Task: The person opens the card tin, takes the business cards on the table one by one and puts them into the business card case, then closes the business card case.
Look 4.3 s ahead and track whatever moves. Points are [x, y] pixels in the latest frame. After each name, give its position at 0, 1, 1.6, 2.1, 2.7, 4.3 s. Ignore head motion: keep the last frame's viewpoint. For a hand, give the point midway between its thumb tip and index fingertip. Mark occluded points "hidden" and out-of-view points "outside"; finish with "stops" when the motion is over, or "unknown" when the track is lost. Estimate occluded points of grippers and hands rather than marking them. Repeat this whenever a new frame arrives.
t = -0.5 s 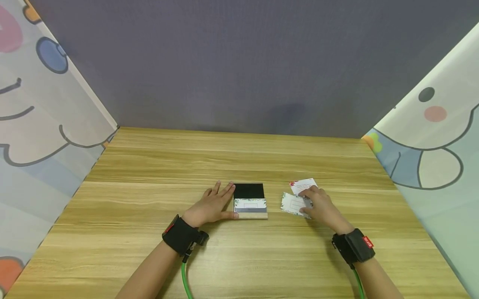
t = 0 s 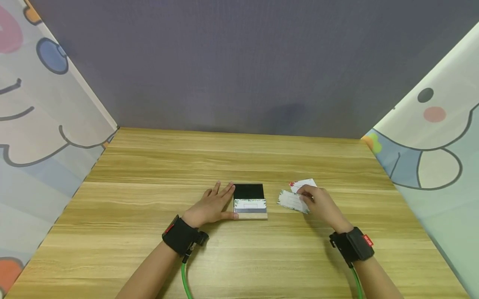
white business card with green leafy border: [293, 201] [257, 192] [250, 194] [249, 199] [248, 204] [249, 205]
right hand: [302, 200] [264, 190] [254, 191] [252, 195] [252, 204] [306, 203]

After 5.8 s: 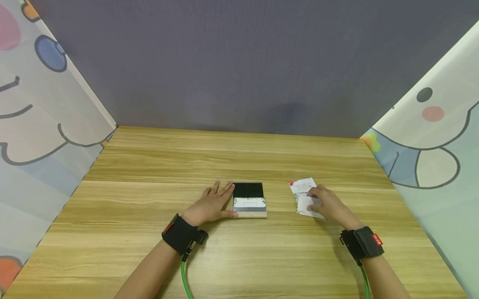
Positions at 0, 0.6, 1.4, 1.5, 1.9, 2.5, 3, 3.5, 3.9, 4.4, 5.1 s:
white business card with small blue decoration: [309, 207] [296, 198] [258, 190] [254, 190] [248, 194] [248, 199] [246, 203] stops
right hand: [311, 206] [297, 195] [257, 187] [254, 187] [246, 190] [245, 195] [245, 203] [247, 203] [275, 199] [304, 202] [314, 204]

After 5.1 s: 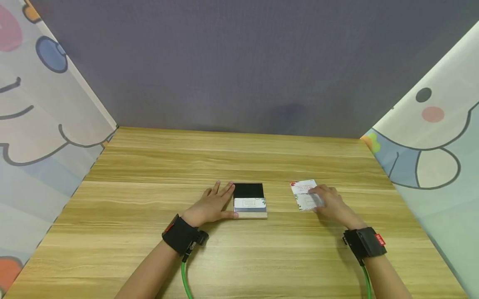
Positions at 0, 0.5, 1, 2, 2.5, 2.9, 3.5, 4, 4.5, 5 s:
white business card with blue-green floral border: [309, 202] [310, 202] [309, 200] [305, 200] [287, 196] [272, 194] [249, 193] [249, 198] [249, 200] [247, 203]
right hand: [315, 204] [315, 204] [314, 203] [310, 196] [291, 192] [274, 190] [250, 189] [249, 192] [249, 196] [249, 203]

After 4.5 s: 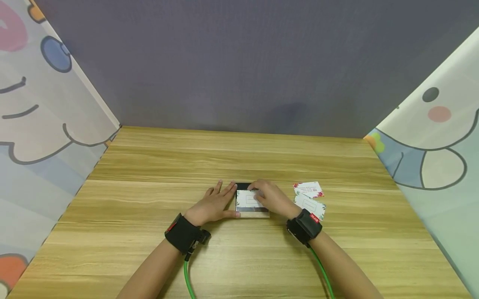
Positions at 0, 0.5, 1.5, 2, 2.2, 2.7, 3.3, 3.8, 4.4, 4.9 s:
white business card with green leaf corners: [311, 205] [311, 205] [311, 205] [311, 205] [305, 203] [308, 204] [308, 203] [308, 204] [307, 205] [285, 194]
right hand: [250, 195] [251, 203] [260, 201] [296, 203] [305, 205] [315, 209] [315, 210] [314, 209] [315, 200] [293, 191]

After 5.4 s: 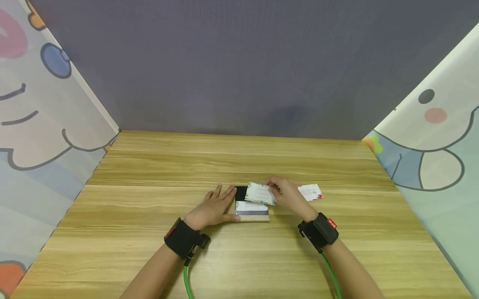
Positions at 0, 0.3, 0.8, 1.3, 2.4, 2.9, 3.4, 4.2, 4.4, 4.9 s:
white business card with green leaf corners: [260, 194] [254, 194] [251, 196] [250, 201] [249, 206] stops
right hand: [267, 190] [259, 190] [256, 191] [254, 195] [254, 207] [253, 207] [267, 200] [309, 194] stops

